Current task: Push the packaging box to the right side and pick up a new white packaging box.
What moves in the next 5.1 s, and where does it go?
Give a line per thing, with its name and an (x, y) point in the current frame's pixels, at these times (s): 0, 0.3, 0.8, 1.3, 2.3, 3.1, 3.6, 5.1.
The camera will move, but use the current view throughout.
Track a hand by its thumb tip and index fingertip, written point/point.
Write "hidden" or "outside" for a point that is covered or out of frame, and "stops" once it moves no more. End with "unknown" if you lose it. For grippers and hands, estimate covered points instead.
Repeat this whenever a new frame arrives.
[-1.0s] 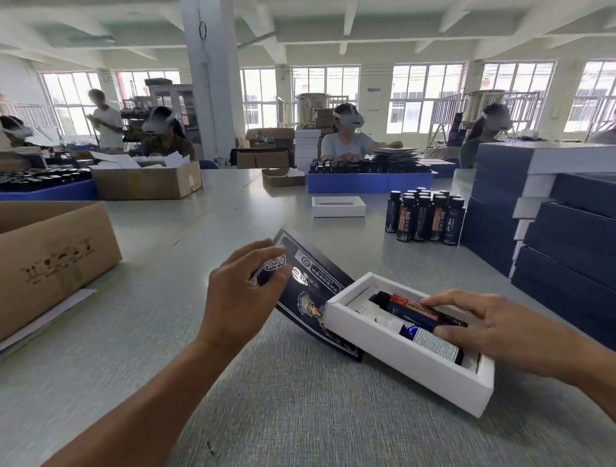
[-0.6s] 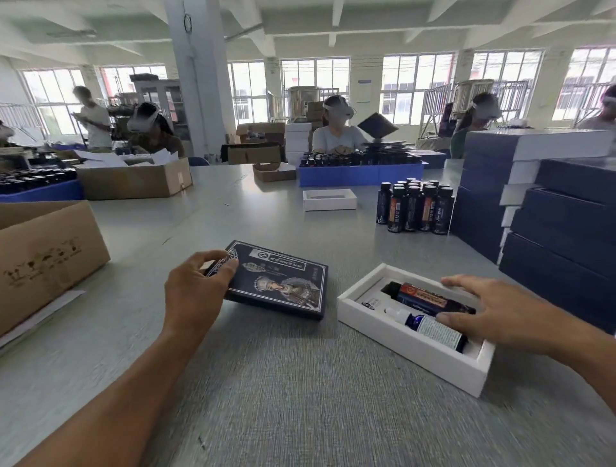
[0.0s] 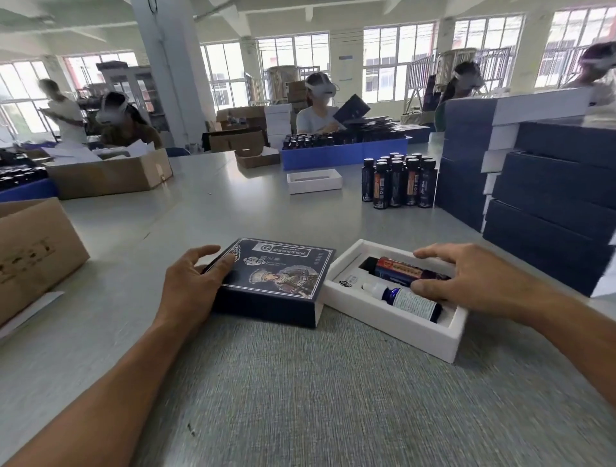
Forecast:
navy illustrated box sleeve: (272, 277) (274, 278) (282, 283) (308, 288) (308, 288) (319, 288) (324, 287) (331, 287)
white box tray with bottles: (395, 299) (389, 313) (393, 315) (393, 312) (387, 311) (391, 305) (396, 303) (391, 298)
left hand: (233, 253)/(221, 243) (234, 253)/(222, 244) (238, 258)/(234, 253) (263, 267)/(263, 262) (265, 266)/(263, 260) (280, 268)/(274, 259) (286, 271)/(276, 255) (295, 274)/(284, 258)
right hand: (409, 286)/(408, 251) (400, 299)/(392, 262) (404, 300)/(391, 263) (401, 300)/(389, 267) (418, 281)/(416, 267) (407, 299)/(390, 254) (406, 292)/(403, 260) (392, 293)/(389, 273)

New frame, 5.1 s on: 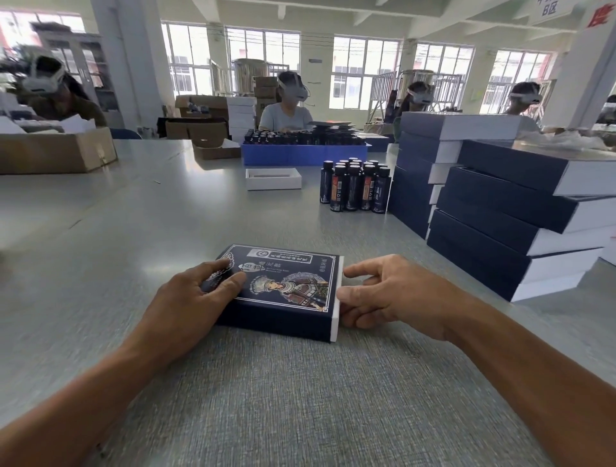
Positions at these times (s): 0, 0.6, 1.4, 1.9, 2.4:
navy illustrated box sleeve: (279, 288) (280, 288) (292, 280) (437, 143) (554, 130)
white box tray with bottles: (337, 300) (337, 296) hidden hidden outside
left hand: (241, 273)/(232, 256) (243, 275)/(232, 253) (246, 265)/(247, 257) (222, 263)/(230, 260) (237, 283)/(239, 274)
right hand: (338, 295)/(337, 275) (331, 298)/(332, 273) (328, 261)/(346, 237) (538, 127)/(534, 107) outside

